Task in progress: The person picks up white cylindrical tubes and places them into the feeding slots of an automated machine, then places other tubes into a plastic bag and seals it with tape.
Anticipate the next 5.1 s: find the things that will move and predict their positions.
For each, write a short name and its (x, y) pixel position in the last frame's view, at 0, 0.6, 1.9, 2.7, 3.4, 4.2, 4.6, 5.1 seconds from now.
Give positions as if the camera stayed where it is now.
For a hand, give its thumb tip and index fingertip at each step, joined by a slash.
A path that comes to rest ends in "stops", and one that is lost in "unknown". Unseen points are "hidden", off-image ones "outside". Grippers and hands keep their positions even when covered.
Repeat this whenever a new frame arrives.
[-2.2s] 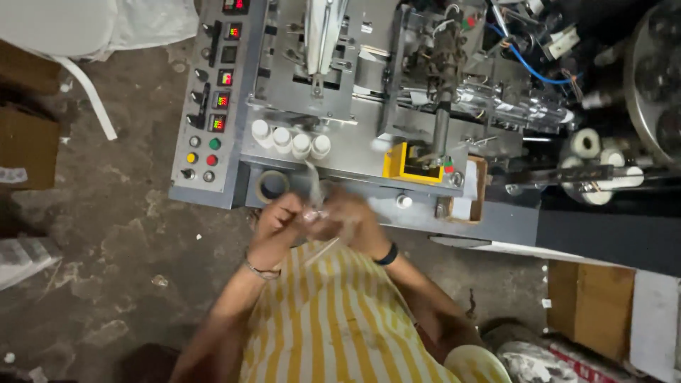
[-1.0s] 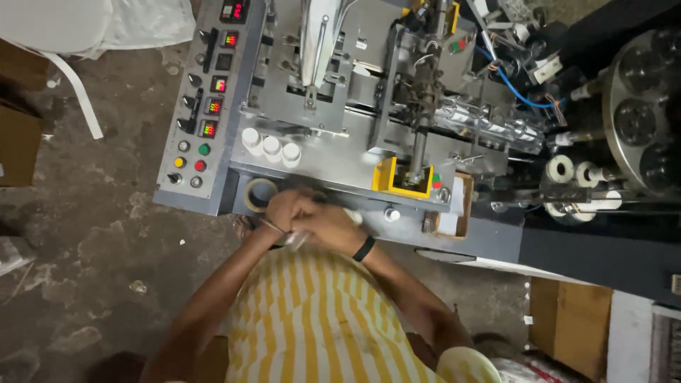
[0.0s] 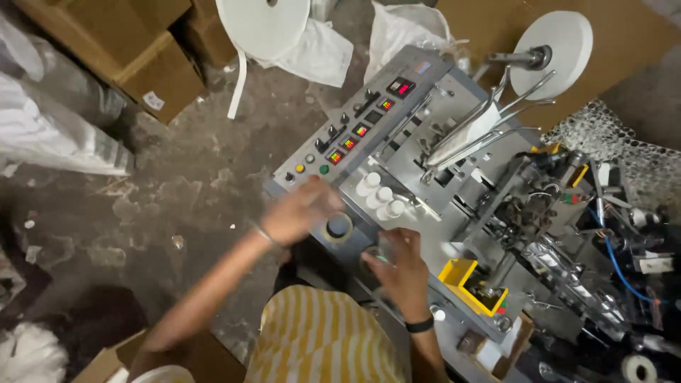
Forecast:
stack of white paper cups: (392, 210) (392, 210) (369, 227) (351, 267) hidden hidden hidden hidden
stack of white paper cups: (380, 198) (380, 198) (380, 198) (380, 198) (380, 198) (380, 198) (380, 198) (368, 217)
clear plastic sleeve: (381, 253) (335, 232) (372, 225) (357, 261) hidden hidden hidden hidden
clear plastic sleeve: hidden hidden hidden hidden (371, 256) (374, 250) (354, 252) (366, 226)
left hand: (334, 215)/(332, 203) (297, 185)/(297, 192) (355, 248)/(362, 239) (367, 249)/(372, 240) (363, 249)/(365, 249) (364, 238)/(364, 232) (346, 262)/(354, 256) (348, 231)/(357, 227)
right hand: (368, 256)/(386, 234) (387, 263)/(381, 251) (378, 240)/(380, 226) (382, 246)/(386, 240) (353, 262)/(380, 234) (379, 252)/(384, 251) (347, 274)/(340, 265) (371, 245)/(374, 233)

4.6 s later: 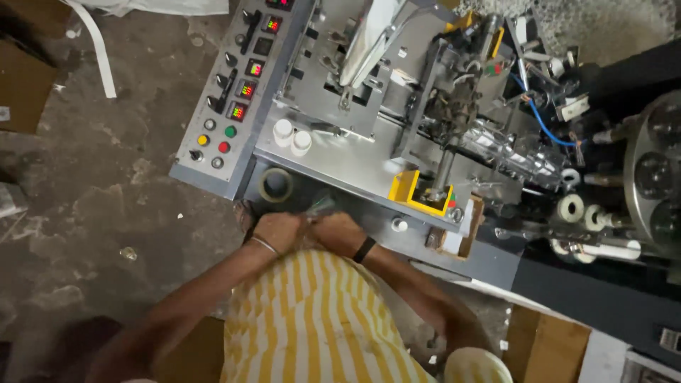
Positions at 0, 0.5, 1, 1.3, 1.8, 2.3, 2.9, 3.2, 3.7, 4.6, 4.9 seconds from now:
stack of white paper cups: (301, 143) (318, 169) (322, 205) (289, 239) hidden hidden hidden hidden hidden hidden hidden
stack of white paper cups: hidden hidden (624, 249) (624, 249) (624, 249) (624, 249) (611, 250) outside (435, 206) (312, 146) (306, 136)
short stack of white paper cups: hidden hidden hidden hidden hidden hidden hidden hidden hidden (269, 190) (289, 178)
clear plastic sleeve: (316, 211) (321, 178) (321, 202) (293, 235) hidden hidden hidden hidden hidden hidden hidden
clear plastic sleeve: hidden hidden hidden hidden (327, 222) (365, 220) (380, 236) (400, 227) (374, 227) (267, 229) (280, 217)
left hand: (310, 224)/(318, 214) (304, 189)/(312, 182) (320, 199)/(331, 184) (306, 211)/(309, 197) (281, 195)/(286, 182) (318, 196)/(320, 202) (382, 227)/(380, 225) (406, 226)/(398, 224) (388, 195)/(385, 189) (262, 188)/(266, 195) (284, 174)/(292, 182)
right hand: (315, 235)/(306, 228) (332, 194)/(332, 181) (325, 202)/(309, 194) (307, 218)/(309, 207) (320, 223)/(327, 198) (430, 228)/(426, 227) (584, 234)/(605, 256) outside (429, 234)/(447, 208) (303, 156)/(318, 138) (312, 176)/(325, 159)

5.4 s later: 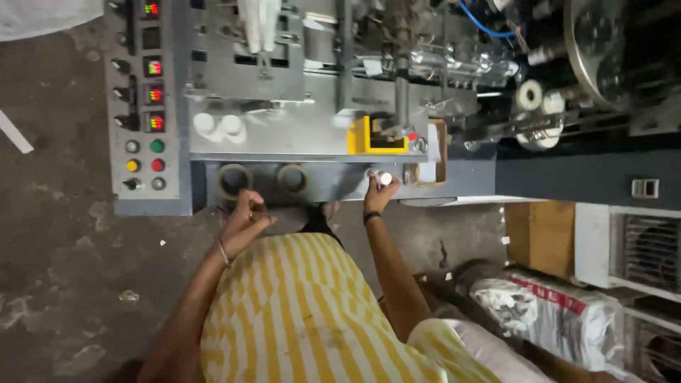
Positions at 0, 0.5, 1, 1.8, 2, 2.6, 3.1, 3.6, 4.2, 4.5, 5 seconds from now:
stack of white paper cups: (208, 127) (208, 127) (208, 127) (208, 127) (208, 127) (208, 127) (208, 127) (208, 127) (208, 127) (208, 127) (335, 107)
stack of white paper cups: (233, 129) (233, 129) (233, 129) (233, 129) (233, 129) (230, 132) (309, 182) (273, 225) hidden hidden hidden
short stack of white paper cups: (384, 179) (370, 168) (379, 163) stops
clear plastic sleeve: (259, 216) (293, 198) (295, 181) (268, 179) (270, 192) (232, 128) (301, 182) (271, 227) hidden hidden hidden
left hand: (269, 219)/(259, 202) (287, 196)/(286, 198) (274, 176)/(275, 178) (254, 188)/(251, 188) (259, 196)/(265, 196) (240, 159)/(238, 146) (270, 184)/(267, 175) (273, 197)/(273, 192) (192, 167)/(189, 178) (235, 123)/(199, 111) (346, 113)/(336, 91)
right hand: (373, 175)/(388, 174) (364, 169)/(381, 172) (313, 168)/(309, 165) (281, 186)/(280, 180) (280, 196)/(278, 195) (246, 124)/(243, 114) (250, 234)/(247, 229) (289, 183)/(281, 183) (325, 211)/(324, 197) (354, 210)/(364, 207) (382, 190)/(382, 192)

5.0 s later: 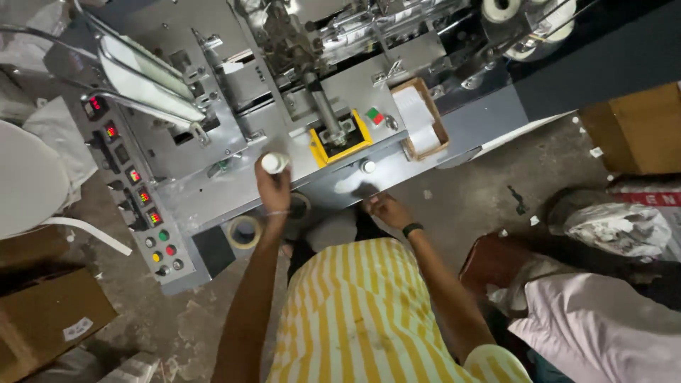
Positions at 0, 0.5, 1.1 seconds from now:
stack of white paper cups: (275, 165) (247, 116) (257, 113)
left hand: (283, 167)/(264, 154) (274, 125)/(249, 108) (308, 306)/(294, 310)
right hand: (372, 208)/(373, 209) (418, 162)/(421, 155) (416, 202)/(409, 190)

